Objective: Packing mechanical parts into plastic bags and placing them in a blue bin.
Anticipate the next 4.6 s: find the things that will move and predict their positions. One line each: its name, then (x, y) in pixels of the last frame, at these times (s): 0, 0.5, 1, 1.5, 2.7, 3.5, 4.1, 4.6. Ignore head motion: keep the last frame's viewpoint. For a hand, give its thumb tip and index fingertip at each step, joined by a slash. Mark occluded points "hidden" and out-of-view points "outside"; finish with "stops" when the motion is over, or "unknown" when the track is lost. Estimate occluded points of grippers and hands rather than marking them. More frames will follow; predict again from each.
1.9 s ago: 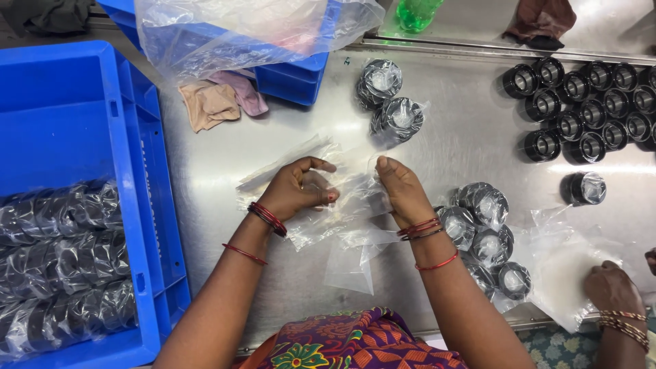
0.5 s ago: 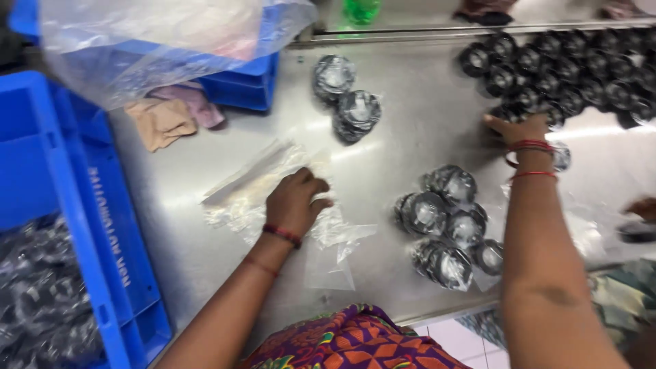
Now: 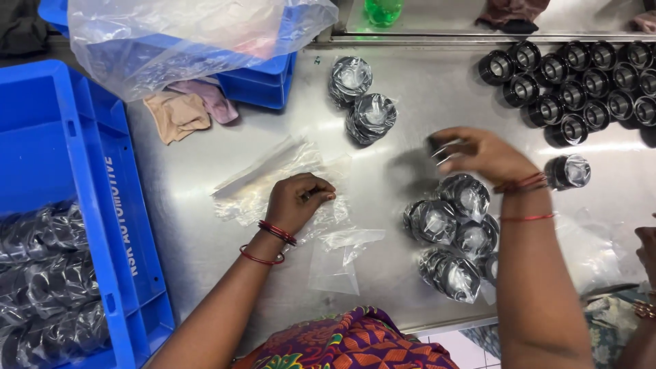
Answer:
black ring-shaped part: (443, 151) (360, 185) (335, 189) (319, 176) (387, 147) (378, 149) stops
small clear plastic bag: (330, 210) (325, 204) (321, 186) (318, 185) (386, 147) (378, 149) stops
left hand: (332, 194)/(331, 189) (329, 184)/(328, 184) (341, 169)/(338, 170) (315, 194)/(315, 187) (319, 176)/(316, 171) (310, 174)/(303, 155) (302, 161)/(310, 162) (299, 155)/(293, 166)
right hand: (444, 171)/(437, 139) (353, 196)/(351, 175) (328, 198)/(329, 160) (337, 180)/(326, 168) (392, 166)/(396, 145) (348, 169)/(343, 175) (362, 161)/(358, 171) (358, 170)/(360, 173)

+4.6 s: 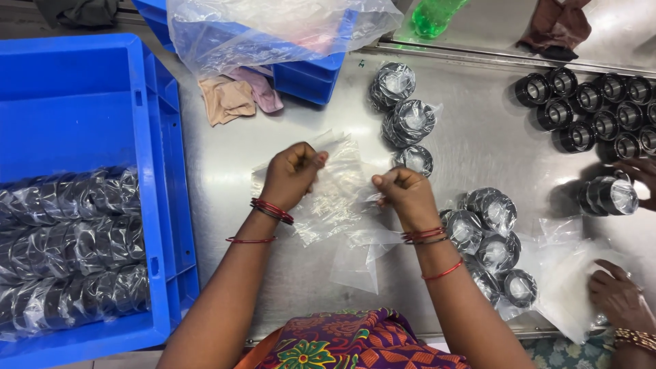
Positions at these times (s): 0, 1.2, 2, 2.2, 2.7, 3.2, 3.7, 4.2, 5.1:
small clear plastic bag: (343, 182) (230, 151) stops
small clear plastic bag: (361, 261) (361, 261) (367, 237) (394, 215) (390, 221) (386, 212) (355, 201) (370, 232) (372, 235)
left hand: (325, 157)/(318, 167) (332, 188)/(325, 155) (364, 227)/(358, 219) (373, 206)/(362, 202) (351, 182)/(349, 185) (372, 195)/(361, 194) (331, 162)/(333, 159) (371, 196)/(369, 190) (353, 154)/(369, 172)
right hand: (380, 177)/(381, 180) (374, 212)/(382, 190) (393, 218)/(395, 214) (382, 235)/(406, 186) (407, 196)/(405, 208) (393, 218)/(384, 187) (394, 211)/(384, 202) (382, 188)/(379, 199) (371, 176)/(370, 183)

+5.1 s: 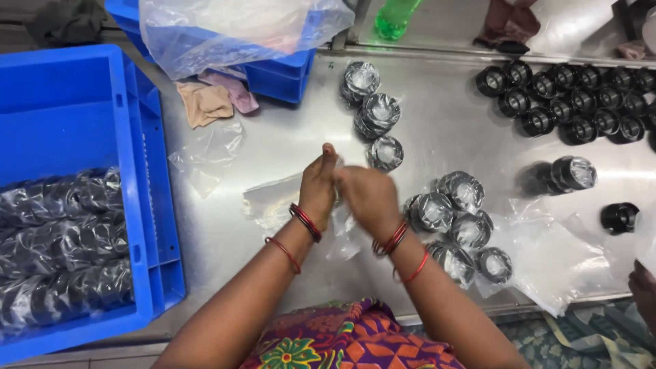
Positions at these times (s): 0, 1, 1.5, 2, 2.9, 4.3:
black ring-shaped part: (537, 121) (537, 121) (537, 121) (523, 126) (408, 198) (367, 204)
small clear plastic bag: (343, 220) (351, 209) (347, 206) (323, 222) (334, 217) (353, 211)
left hand: (330, 151)/(347, 167) (362, 175)/(352, 180) (355, 192)/(344, 193) (322, 224)/(321, 197) (340, 215)/(341, 212) (350, 226)/(354, 216)
right hand: (346, 170)/(347, 178) (370, 185)/(369, 184) (383, 193)/(387, 182) (505, 126)/(554, 113) (419, 220)/(394, 182) (364, 210)/(368, 197)

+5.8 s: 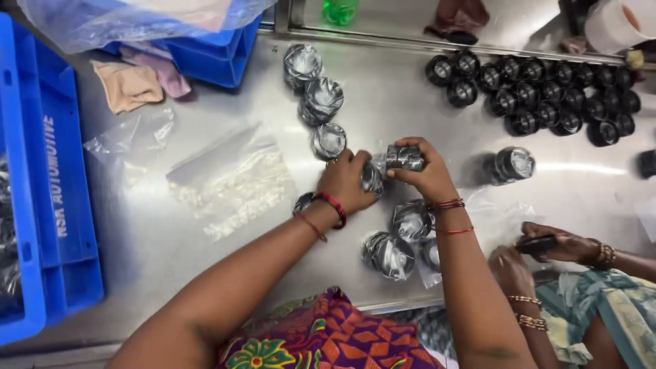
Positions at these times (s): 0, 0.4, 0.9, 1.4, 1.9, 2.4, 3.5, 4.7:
stack of bagged black rings: (369, 178) (358, 190) (337, 185) outside outside outside outside hidden
stack of bagged black rings: (404, 158) (395, 183) (375, 187) (19, 222) outside outside outside outside
stack of bagged black rings: (302, 67) (302, 67) (302, 67) (302, 67) (302, 67) (302, 67) (302, 67) (279, 110)
stack of bagged black rings: (321, 101) (321, 101) (321, 101) (321, 101) (321, 101) (321, 101) (321, 101) (314, 122)
left hand: (373, 200)/(369, 166) (365, 209)/(372, 193) (349, 207)/(338, 174) outside outside outside outside (288, 130)/(281, 99)
right hand: (390, 184)/(397, 156) (392, 201)/(388, 175) (363, 214)/(362, 173) (45, 254)/(42, 159) outside outside (140, 118)/(149, 94) (296, 141)/(311, 108)

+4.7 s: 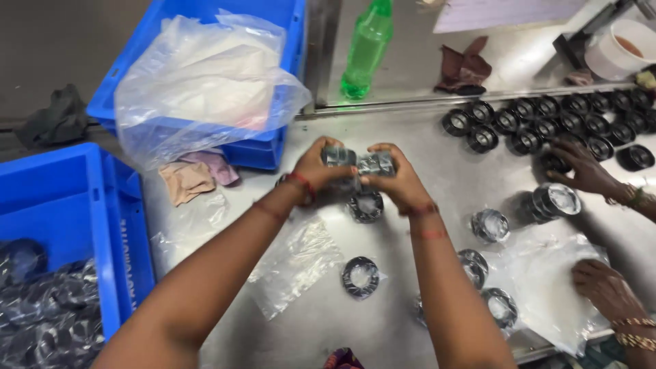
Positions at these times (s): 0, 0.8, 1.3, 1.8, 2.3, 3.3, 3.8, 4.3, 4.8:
black ring-shaped part: (360, 277) (360, 277) (360, 277) (360, 277) (360, 277) (360, 277) (360, 277) (336, 260) (330, 268)
small clear plastic bag: (360, 277) (360, 277) (360, 277) (360, 277) (360, 277) (360, 277) (360, 277) (336, 260) (330, 268)
stack of bagged black rings: (339, 158) (21, 212) (97, 232) (102, 227) (77, 228) hidden hidden hidden hidden
stack of bagged black rings: (375, 165) (59, 200) (124, 225) (122, 220) (110, 221) (108, 218) hidden hidden hidden
stack of bagged black rings: (424, 310) (424, 310) (424, 310) (424, 310) (424, 310) (424, 310) (424, 310) (409, 289) (404, 316)
stack of bagged black rings: (470, 269) (470, 269) (470, 269) (470, 269) (470, 269) (470, 269) (470, 269) (470, 269) (437, 274)
left hand: (353, 175)/(343, 148) (33, 178)/(54, 175) (97, 194)/(130, 194) (128, 234)/(139, 205) (114, 242)/(122, 208) (120, 238)/(138, 207) (89, 222)/(85, 199) (335, 297)/(357, 251) (418, 283)/(456, 275)
right hand: (362, 184)/(371, 153) outside/(14, 178) (99, 177)/(132, 190) (95, 197)/(145, 186) (358, 199)/(395, 173) (94, 220)/(93, 204) (330, 271)/(353, 237) (392, 291)/(428, 270) (386, 327)/(413, 291)

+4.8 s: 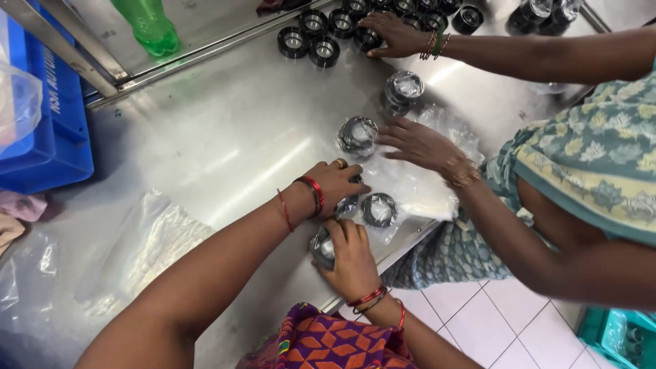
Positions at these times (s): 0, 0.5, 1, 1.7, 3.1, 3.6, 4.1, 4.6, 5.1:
black ring-shaped part: (240, 235) (239, 245) (240, 235) (277, 172) hidden hidden hidden hidden hidden
small clear plastic bag: (240, 235) (239, 245) (243, 234) (279, 172) hidden hidden hidden hidden hidden
stack of bagged black rings: (327, 247) (324, 249) (320, 246) (324, 235) outside outside outside outside outside
stack of bagged black rings: (351, 195) (278, 179) (263, 180) (272, 179) outside outside outside outside hidden
left hand: (336, 211)/(368, 189) (278, 202)/(291, 158) (252, 255)/(234, 220) (268, 188)/(287, 161) outside outside outside outside outside
right hand: (316, 263)/(328, 221) (314, 266)/(323, 226) (314, 265)/(310, 225) (336, 248)/(305, 222) outside outside outside outside outside

